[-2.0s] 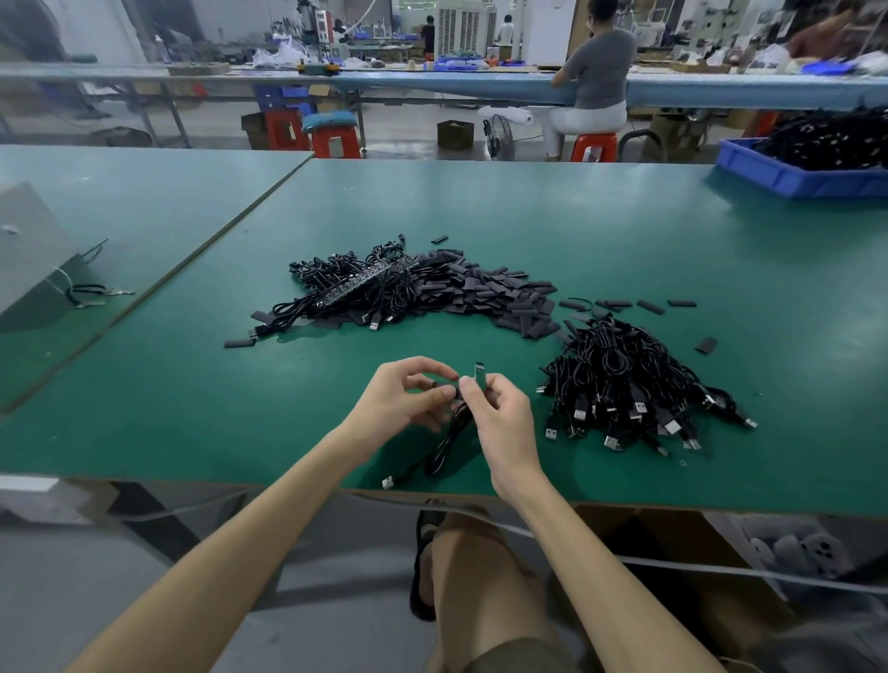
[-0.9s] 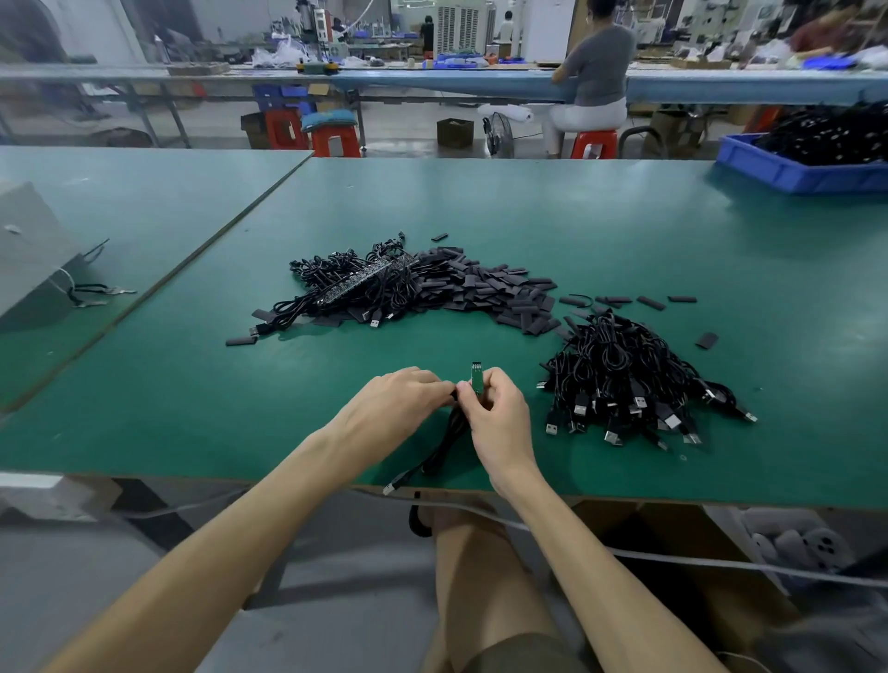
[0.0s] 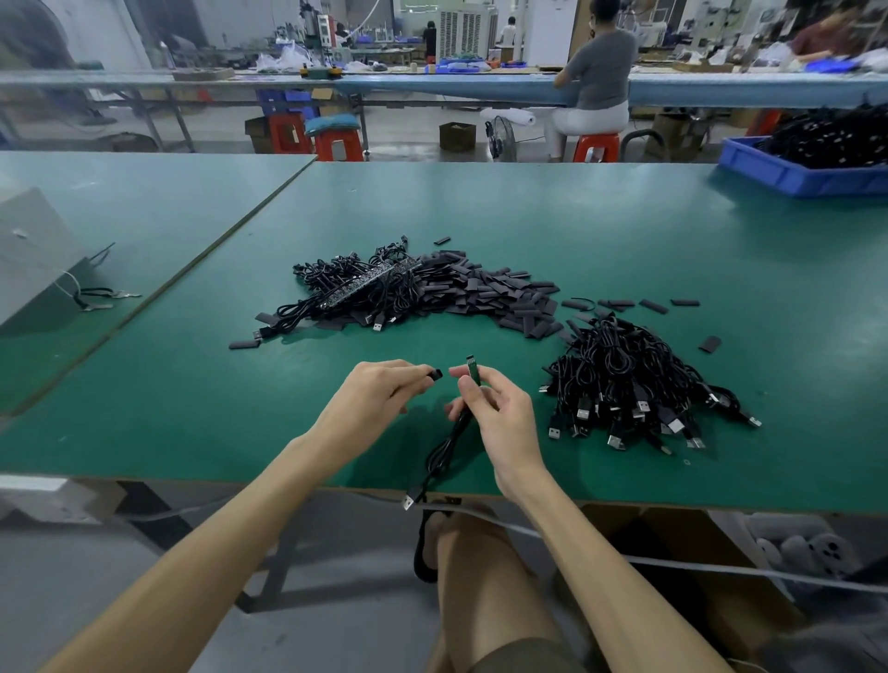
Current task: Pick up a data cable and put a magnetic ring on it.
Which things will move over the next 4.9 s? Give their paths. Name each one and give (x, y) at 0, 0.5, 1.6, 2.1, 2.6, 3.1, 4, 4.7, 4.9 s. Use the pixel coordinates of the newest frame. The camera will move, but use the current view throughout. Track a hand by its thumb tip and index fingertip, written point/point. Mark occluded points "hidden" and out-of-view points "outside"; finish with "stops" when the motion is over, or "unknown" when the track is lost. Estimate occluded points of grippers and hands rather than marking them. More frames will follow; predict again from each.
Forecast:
coiled black USB cable: (443, 451) (457, 461) (455, 479) (456, 480) (457, 480) (451, 462) (474, 457) stops
flat black magnetic ring sleeve: (434, 375) (433, 372) (418, 392) (419, 397) (417, 395) (415, 392) (413, 405) (411, 418) (412, 422)
left hand: (426, 380)/(434, 374) (419, 372)/(430, 369) (381, 380)/(408, 392) (393, 387)/(407, 404) (420, 396)/(423, 409) (373, 383)/(412, 389) (406, 402)/(409, 410) (391, 410)/(403, 419) (393, 415)/(404, 426)
right hand: (462, 373)/(451, 369) (449, 381)/(441, 363) (428, 405)/(423, 390) (427, 408)/(420, 391) (427, 409)/(418, 391) (434, 397)/(434, 410) (440, 390)/(439, 414) (430, 405)/(435, 417) (428, 408)/(435, 413)

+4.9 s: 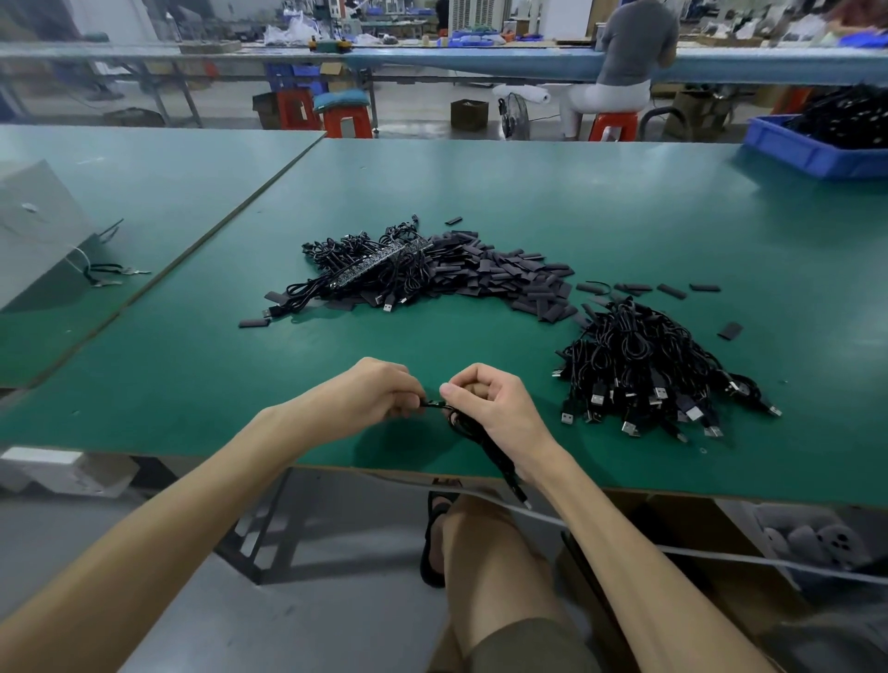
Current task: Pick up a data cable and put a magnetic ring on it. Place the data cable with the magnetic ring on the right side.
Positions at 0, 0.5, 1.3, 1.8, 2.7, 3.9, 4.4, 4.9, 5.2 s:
coiled black USB cable: (483, 440) (481, 439) (483, 448) (485, 452) (476, 437) (622, 355) hidden hidden hidden
flat black magnetic ring sleeve: (423, 402) (424, 401) (424, 408) (430, 415) (443, 366) hidden hidden hidden hidden
bundle of black cables joined by a circuit board strip: (357, 271) (357, 271) (357, 271) (357, 271) (357, 271) (357, 271) (368, 261) (365, 261) (350, 210)
left hand: (404, 395)/(415, 406) (410, 394)/(415, 414) (425, 400)/(425, 426) (426, 406)/(430, 426) (430, 366)/(443, 378) (656, 309)/(622, 312) (384, 262)/(372, 248) (352, 252)/(355, 252) (328, 194)/(333, 192)
right hand: (440, 388)/(447, 394) (438, 386)/(446, 392) (429, 397)/(439, 402) (430, 412)/(447, 415) (458, 371)/(463, 378) (494, 353)/(482, 365) (482, 359)/(472, 367) (481, 367)/(473, 367) (480, 371)/(472, 370)

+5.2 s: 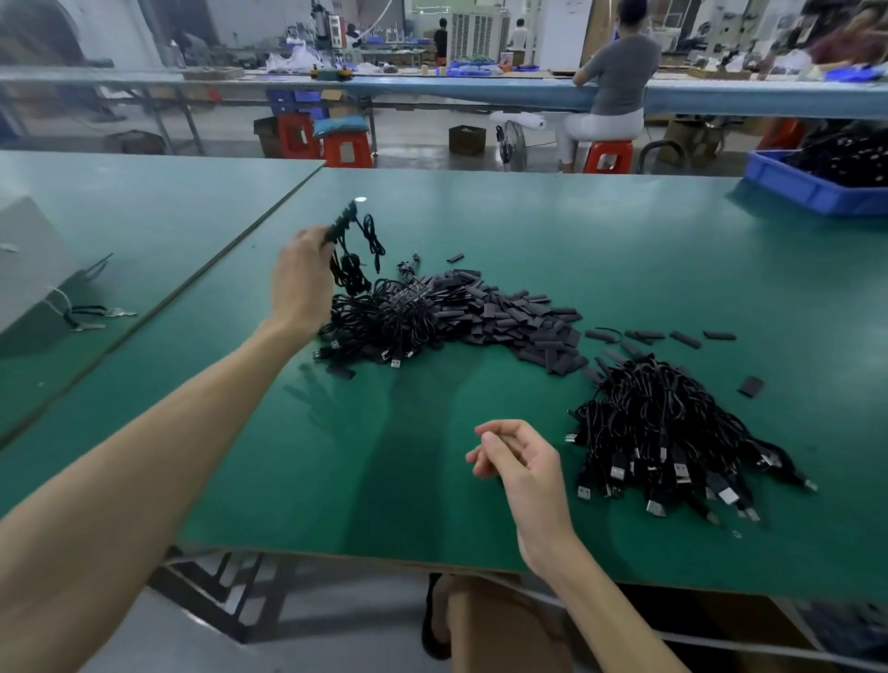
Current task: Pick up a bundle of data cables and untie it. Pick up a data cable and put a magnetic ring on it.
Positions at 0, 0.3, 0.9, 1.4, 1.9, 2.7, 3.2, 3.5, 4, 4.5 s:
bundle of black cables joined by a circuit board strip: (347, 257) (371, 270) (417, 416) (389, 413) (383, 407) (336, 407) stops
coiled black USB cable: hidden hidden (499, 422) (481, 428) (500, 440) (477, 420) (480, 417) (475, 423) (473, 432) (478, 426)
flat black magnetic ring sleeve: hidden hidden hidden hidden hidden hidden hidden (475, 363) (451, 385) (459, 439)
flat black magnetic ring sleeve: hidden hidden hidden hidden hidden hidden hidden hidden (473, 388) (461, 430)
left hand: (323, 243)/(329, 240) (350, 258)/(369, 225) (392, 438)/(396, 448) (445, 442)/(439, 446) (442, 440)/(430, 447) (442, 352)/(455, 334) (459, 334)/(453, 335) (464, 356)/(463, 359) (459, 390)/(456, 383) (450, 451)/(446, 448)
right hand: (487, 439)/(478, 438) (485, 439)/(478, 436) (455, 449)/(457, 446) (448, 459)/(460, 470) (450, 459)/(466, 475) (474, 430)/(462, 443) (465, 433)/(457, 446) (468, 435)/(458, 448) (473, 434)/(460, 441) (472, 433)/(470, 441)

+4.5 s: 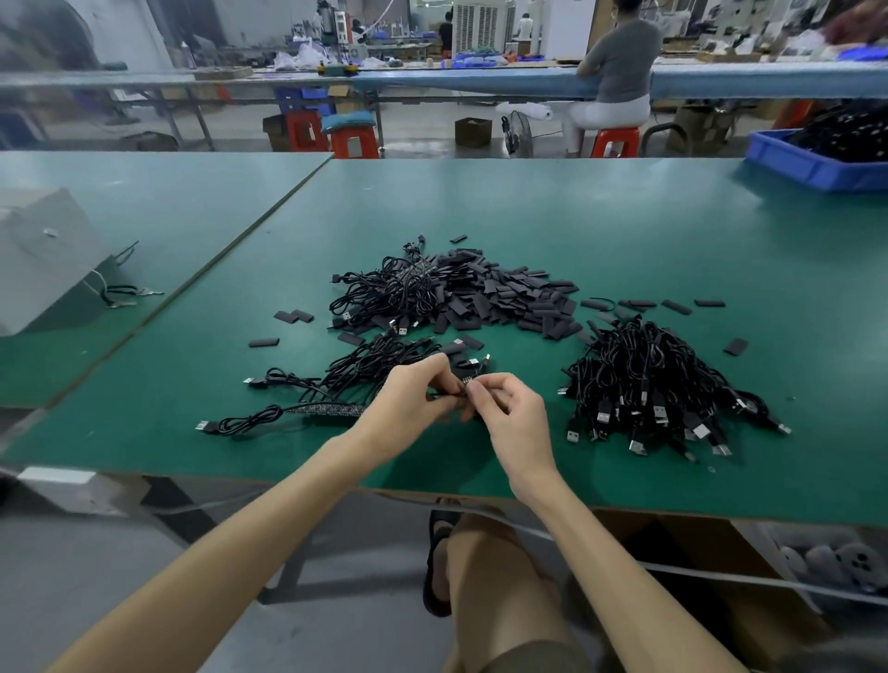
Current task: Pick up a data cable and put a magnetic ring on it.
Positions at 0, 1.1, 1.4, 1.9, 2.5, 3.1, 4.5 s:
coiled black USB cable: (476, 377) (472, 389) (472, 386) (471, 386) (466, 395) (468, 391) (465, 409)
flat black magnetic ring sleeve: (459, 390) (446, 398) (449, 402) (443, 399) (437, 398) (436, 402) (423, 404)
left hand: (451, 402)/(447, 396) (437, 404)/(449, 400) (442, 414)/(447, 403) (434, 400)/(443, 387) (434, 410)/(441, 399) (426, 405)/(437, 396) (411, 406)/(426, 398)
right hand: (471, 383)/(469, 390) (453, 396)/(452, 392) (453, 399)/(451, 399) (451, 402)/(447, 400) (459, 389)/(461, 395) (452, 399)/(453, 409) (444, 399)/(441, 407)

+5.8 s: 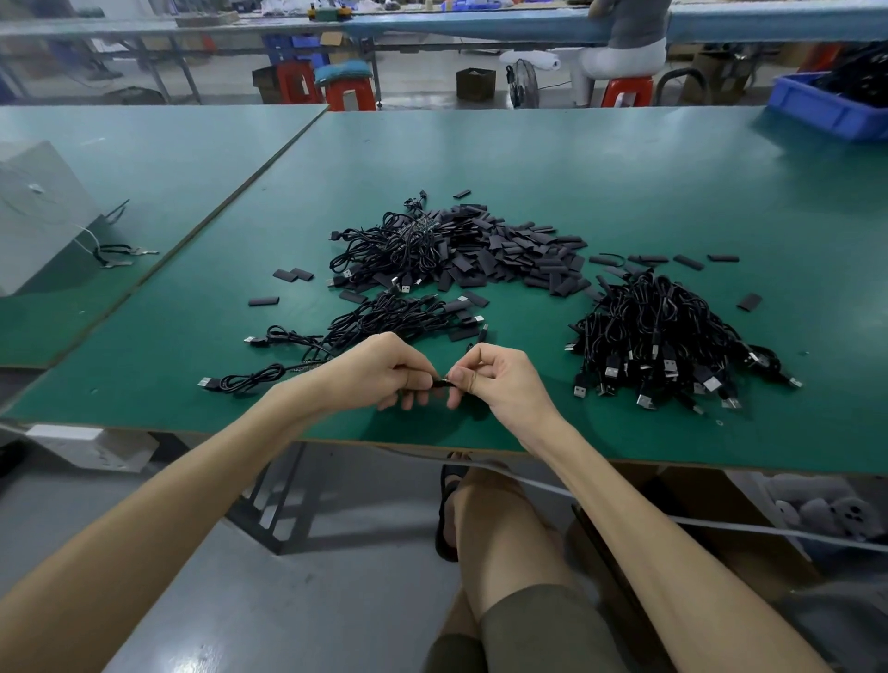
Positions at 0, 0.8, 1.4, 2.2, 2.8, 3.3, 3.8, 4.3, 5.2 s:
left hand: (424, 378)/(433, 393) (431, 392)/(444, 401) (439, 395)/(439, 408) (438, 388)/(447, 397) (438, 390)/(444, 395) (434, 391)/(444, 381) (434, 390)/(441, 378) (436, 395)/(444, 384) (423, 379)/(443, 373)

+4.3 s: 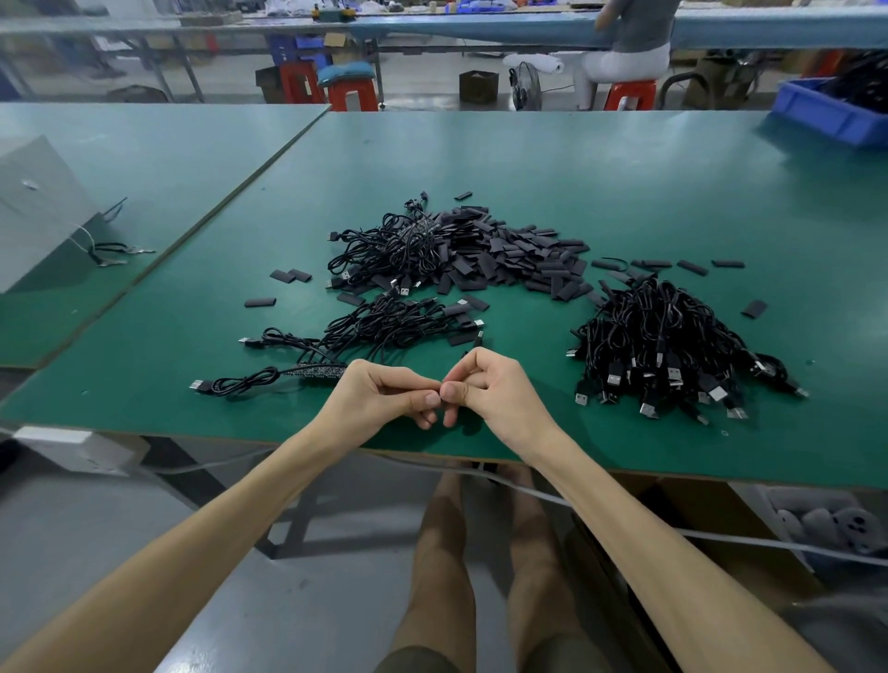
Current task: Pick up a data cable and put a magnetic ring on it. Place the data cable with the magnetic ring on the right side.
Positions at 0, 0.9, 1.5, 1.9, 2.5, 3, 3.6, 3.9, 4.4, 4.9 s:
bundle of black cables joined by a circuit board strip: (347, 337) (347, 337) (347, 337) (347, 337) (347, 337) (347, 337) (347, 337) (348, 338) (375, 348) (387, 351)
coiled black USB cable: (469, 416) (473, 410) (468, 385) (448, 364) (567, 269) (649, 313) (637, 318) hidden hidden hidden
flat black magnetic ring sleeve: (438, 391) (435, 389) (445, 356) (449, 289) (548, 177) (644, 246) hidden hidden hidden hidden
left hand: (434, 401)/(442, 390) (421, 386)/(441, 379) (430, 343)/(445, 350) (449, 299)/(466, 301) (558, 225)/(568, 222) (671, 277)/(654, 285) (577, 267)/(588, 264) (431, 399)/(418, 348) (434, 375)/(431, 373) (432, 379)/(436, 376)
right hand: (437, 384)/(452, 386) (448, 379)/(453, 384) (453, 367)/(454, 356) (449, 364)/(448, 370) (454, 362)/(466, 343) (478, 375)/(470, 362) (463, 371)/(465, 376) (451, 376)/(454, 367) (446, 383)/(447, 370) (442, 392)/(453, 390)

